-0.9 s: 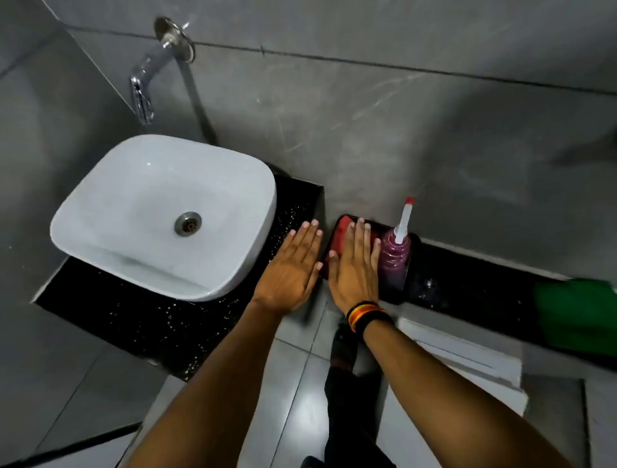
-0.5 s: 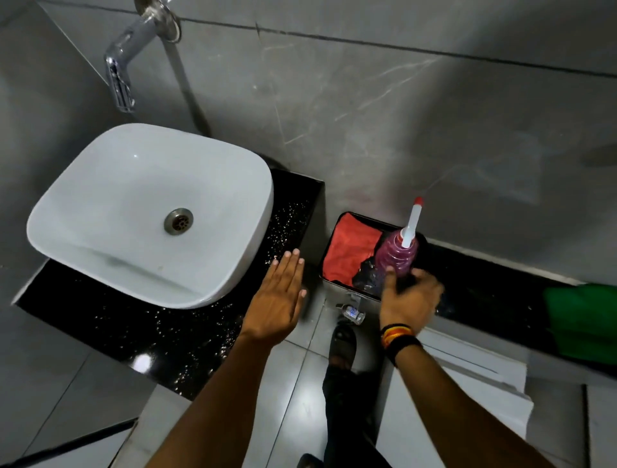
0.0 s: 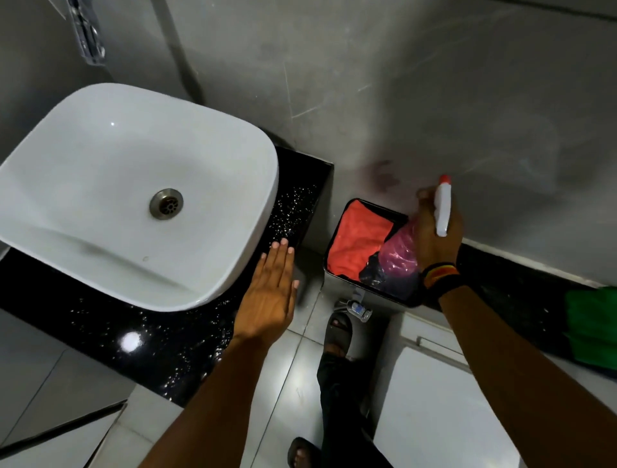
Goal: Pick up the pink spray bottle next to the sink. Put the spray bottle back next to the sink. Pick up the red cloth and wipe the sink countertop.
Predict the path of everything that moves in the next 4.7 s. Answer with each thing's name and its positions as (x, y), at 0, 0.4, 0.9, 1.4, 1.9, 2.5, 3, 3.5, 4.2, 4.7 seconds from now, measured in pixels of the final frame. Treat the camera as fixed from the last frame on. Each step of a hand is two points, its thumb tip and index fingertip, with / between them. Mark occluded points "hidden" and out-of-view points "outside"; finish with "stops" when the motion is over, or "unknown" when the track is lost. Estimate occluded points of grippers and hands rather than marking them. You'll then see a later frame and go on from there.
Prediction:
pink spray bottle: (408, 245) (398, 354) (395, 403) (394, 396) (405, 355) (423, 240) stops
red cloth: (357, 238) (357, 238) (357, 238) (357, 238) (357, 238) (357, 238) (352, 239) (348, 244) (298, 157) (307, 196)
right hand: (423, 195)/(423, 192) (393, 260)/(388, 264) (387, 312)/(383, 341) (401, 313)/(391, 322) (421, 275)/(409, 285) (421, 225)/(458, 223) (379, 235)/(389, 248) (353, 230)/(359, 225) (290, 192)/(280, 155) (283, 220)/(278, 197)

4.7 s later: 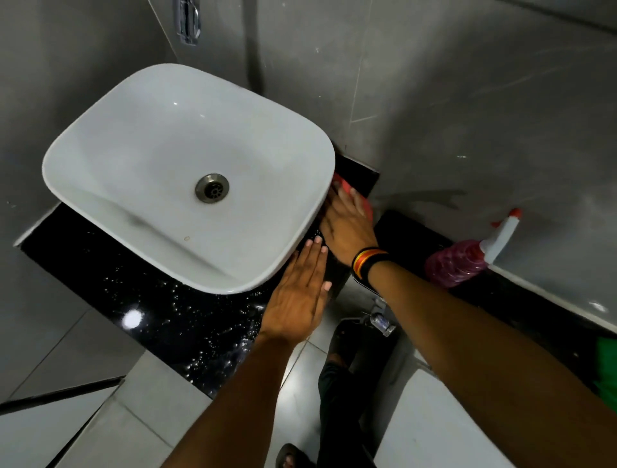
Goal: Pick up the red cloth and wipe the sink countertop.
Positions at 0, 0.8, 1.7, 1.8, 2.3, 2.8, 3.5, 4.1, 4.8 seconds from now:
red cloth: (355, 201) (241, 358) (193, 348) (185, 343) (95, 263) (77, 263) (204, 380) (249, 378) (342, 233)
left hand: (324, 282)/(320, 248) (185, 385)/(174, 339) (225, 337)/(235, 301) (212, 336)/(226, 300) (109, 254)/(118, 228) (69, 244)/(30, 245) (238, 331)/(173, 366) (179, 331)/(149, 317) (283, 345)/(277, 304)
right hand: (325, 221)/(321, 198) (251, 360)/(236, 323) (235, 324)/(262, 298) (236, 323)/(265, 298) (240, 320)/(267, 298) (239, 321)/(263, 298) (264, 360)/(286, 322) (198, 412)/(231, 348) (353, 251)/(318, 226)

